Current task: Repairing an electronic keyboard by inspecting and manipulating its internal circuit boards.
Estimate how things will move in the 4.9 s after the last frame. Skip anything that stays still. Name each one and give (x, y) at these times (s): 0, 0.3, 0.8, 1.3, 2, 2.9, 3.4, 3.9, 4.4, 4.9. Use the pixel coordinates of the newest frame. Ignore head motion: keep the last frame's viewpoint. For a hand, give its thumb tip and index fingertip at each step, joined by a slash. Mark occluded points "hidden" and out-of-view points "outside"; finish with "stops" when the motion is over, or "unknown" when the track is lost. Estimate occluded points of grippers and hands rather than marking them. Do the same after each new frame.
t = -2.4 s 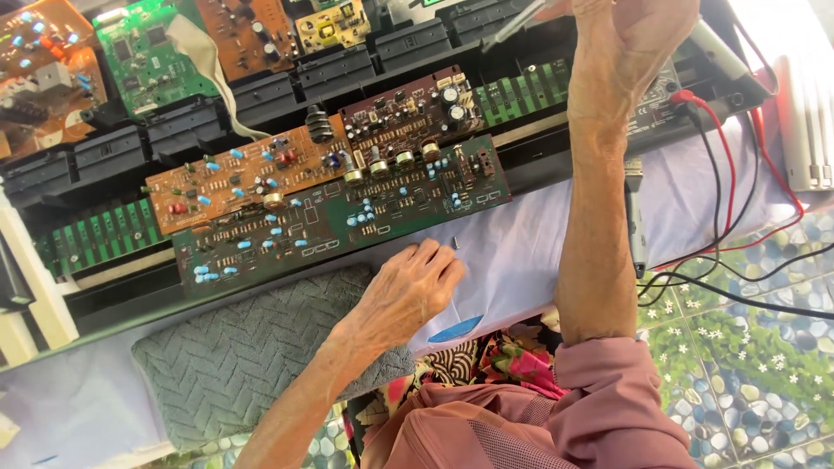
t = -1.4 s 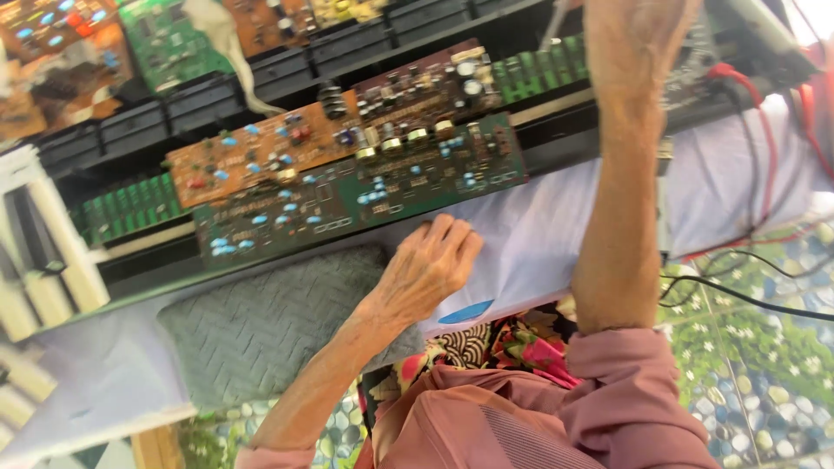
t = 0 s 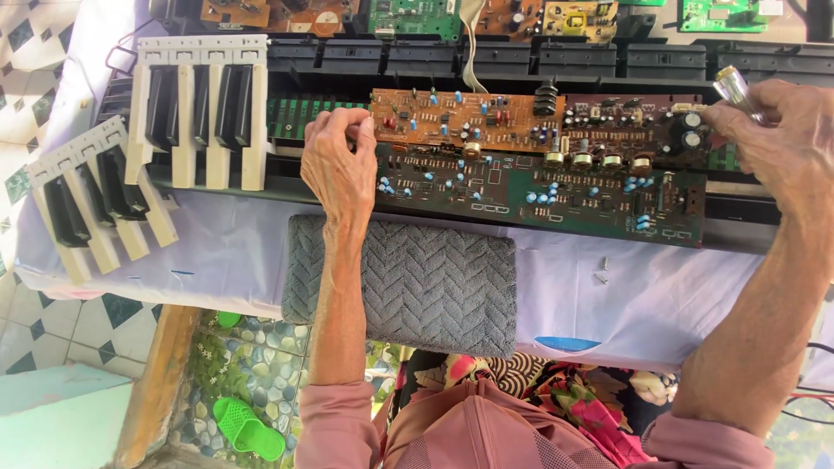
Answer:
clear-handled screwdriver: (745, 102) (742, 103) (730, 100) (735, 102) (735, 114) (715, 124) (727, 117) (752, 106) (704, 100) (644, 139)
orange circuit board: (467, 121) (462, 122) (455, 121) (452, 123) (456, 122) (453, 122) (423, 111) (416, 113) (411, 115) (407, 113)
dark brown circuit board: (636, 130) (640, 130) (639, 127) (639, 127) (638, 131) (632, 129) (635, 129) (647, 118) (617, 86) (574, 114)
left hand: (366, 123)/(364, 119) (368, 119)/(366, 114) (367, 124)/(363, 112) (366, 117)/(364, 99) (371, 91)/(363, 83) (405, 114)/(402, 122) (365, 112)/(368, 122) (363, 116)/(362, 125) (358, 116)/(358, 120) (352, 114)/(353, 121)
right hand: (705, 104)/(716, 112) (699, 105)/(726, 145) (697, 99)/(713, 123) (709, 115)/(716, 134) (680, 142)/(692, 106) (657, 150)/(695, 112) (666, 144)/(703, 116) (680, 141)/(731, 123) (644, 112)/(700, 78) (597, 142)/(619, 106)

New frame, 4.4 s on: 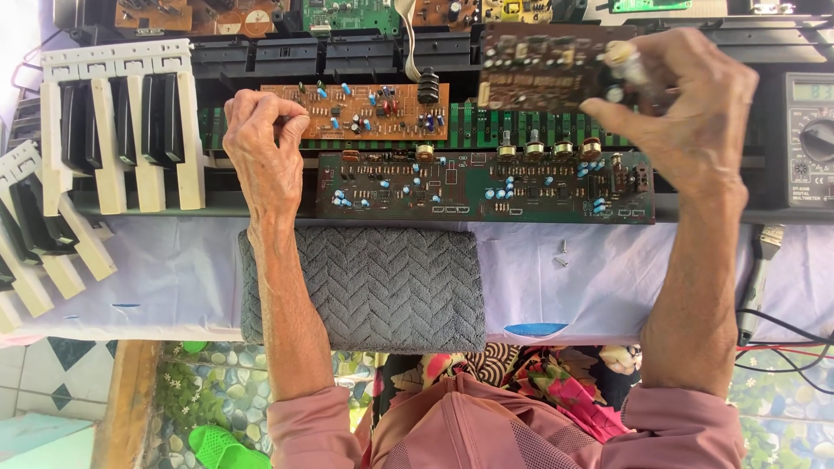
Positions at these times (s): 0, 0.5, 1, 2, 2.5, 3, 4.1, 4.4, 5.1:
clear-handled screwdriver: (639, 76) (587, 119) (580, 122) (673, 191) (651, 199) (577, 194) (713, 207) (603, 261) (597, 265)
dark brown circuit board: (555, 68) (518, 99) (512, 104) (507, 112) stops
long dark green circuit board: (485, 188) (485, 188) (485, 188) (483, 190) (462, 193) (405, 187) (391, 187) stops
small silver screw: (560, 262) (560, 262) (560, 262) (560, 262) (560, 262) (560, 262) (560, 262) (560, 262) (583, 239)
left hand: (298, 118)/(298, 122) (291, 116)/(293, 124) (288, 115)/(291, 120) (349, 209)/(329, 179) (325, 209)/(311, 198) (268, 189)/(263, 188) (290, 221)/(267, 198) (528, 270)/(549, 260) (598, 247)/(642, 233)
right hand: (584, 92)/(632, 55) (543, 125)/(560, 88) (535, 129)/(549, 93) (629, 193)/(653, 169) (608, 203)/(632, 174) (540, 193)/(556, 167) (667, 195)/(681, 190) (580, 259)/(583, 251) (582, 269)/(584, 256)

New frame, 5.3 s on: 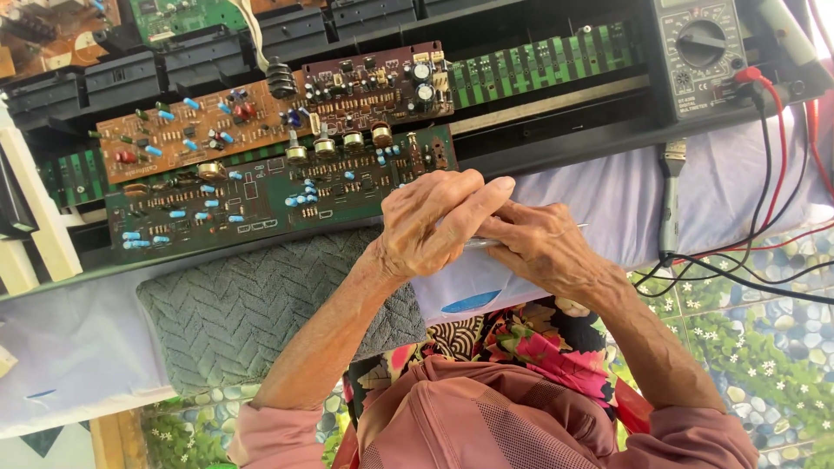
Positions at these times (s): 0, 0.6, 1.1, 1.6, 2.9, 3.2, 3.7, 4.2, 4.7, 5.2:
clear-handled screwdriver: (493, 240) (575, 139) (500, 112) (493, 87) (541, 69) (521, 77) (510, 99) (508, 90) (541, 65) (515, 77)
small silver screw: (503, 190) (518, 156) (456, 146) (448, 128) hidden hidden hidden hidden hidden hidden
left hand: (470, 222)/(512, 181) (487, 176)/(502, 156) (456, 145)/(459, 132) (442, 134)/(447, 126) (399, 110)/(396, 76) (394, 113)/(397, 81) stops
right hand: (487, 242)/(471, 229) (520, 160)/(532, 151) (458, 141)/(473, 146) (446, 115)/(456, 116) (508, 79)/(521, 64) (498, 75)/(508, 64) (502, 81)/(508, 83) (499, 86)/(508, 74) (502, 78)/(515, 49) (496, 79)/(501, 61)

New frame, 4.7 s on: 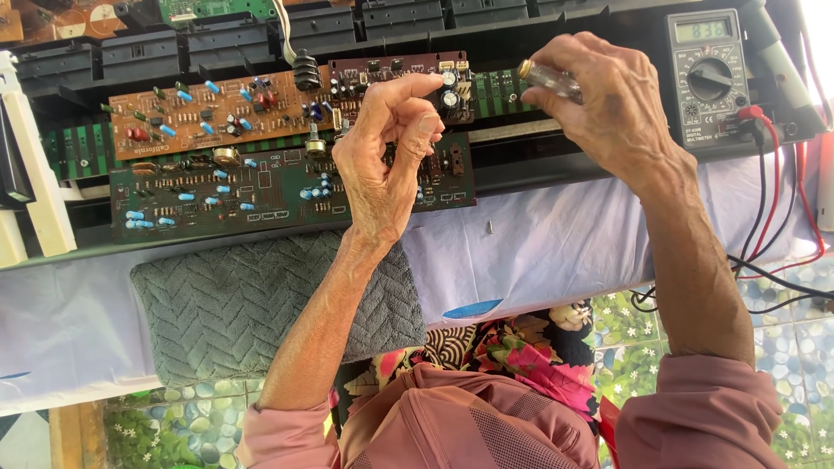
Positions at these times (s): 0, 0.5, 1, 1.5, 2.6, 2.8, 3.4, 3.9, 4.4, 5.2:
clear-handled screwdriver: (560, 83) (535, 93) (541, 97) (568, 17) (588, 18) (585, 21) (579, 22) (583, 18) (562, 23) (569, 22)
right hand: (522, 92)/(537, 66) (515, 93)/(523, 76) (513, 103)/(517, 84) (535, 20)/(573, 47) outside/(570, 5) outside/(570, 3) (558, 11)/(567, 6) (574, 26)/(553, 1) (532, 35)/(542, 30) (532, 26)/(539, 39)

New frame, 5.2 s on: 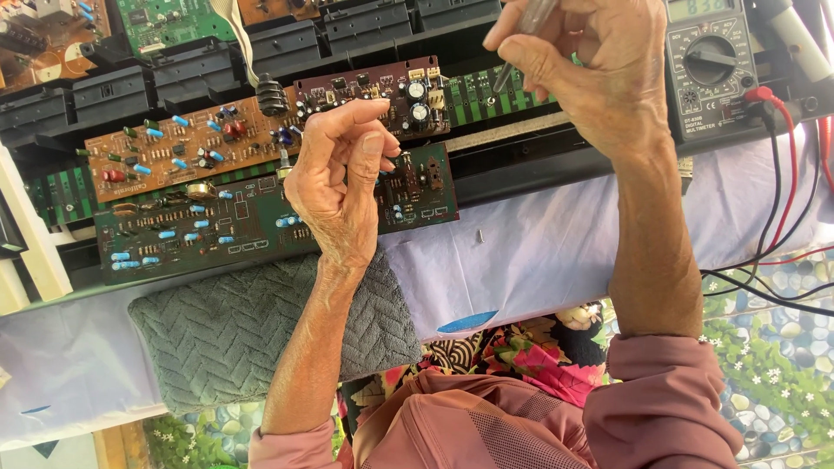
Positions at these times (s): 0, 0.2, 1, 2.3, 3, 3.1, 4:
clear-handled screwdriver: (530, 26) (531, 30) (530, 28) (533, 40) (546, 43) (541, 45) (540, 39)
right hand: (491, 34)/(500, 47) (531, 27)/(519, 34) (487, 39)/(516, 26) (525, 22)/(541, 30) outside/(548, 29) outside/(548, 31) (533, 23)/(519, 44)

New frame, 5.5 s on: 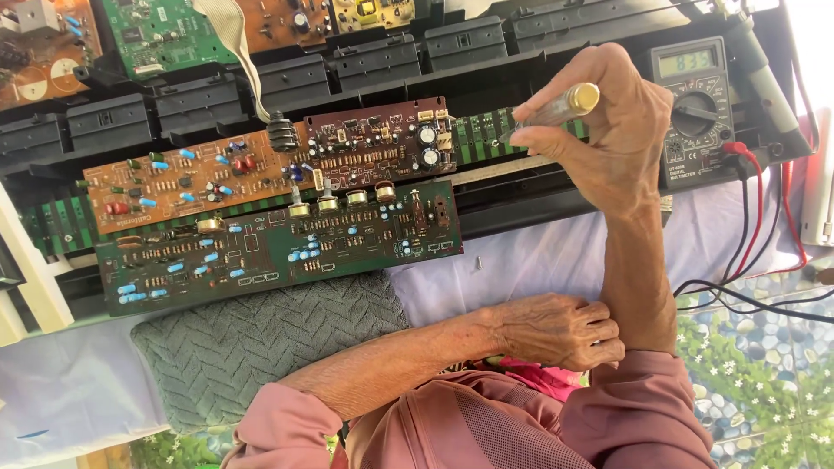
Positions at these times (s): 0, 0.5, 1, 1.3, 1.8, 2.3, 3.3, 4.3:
clear-handled screwdriver: (558, 111) (566, 101) (556, 101) (576, 92) (571, 82) (575, 77) (569, 95) (565, 92)
right hand: (506, 127)/(538, 104) (557, 90)/(579, 84) (519, 104)/(549, 95) (541, 90)/(547, 76) (528, 104)/(527, 103) (512, 98)/(548, 68) (531, 100)/(584, 72) (540, 90)/(546, 87)

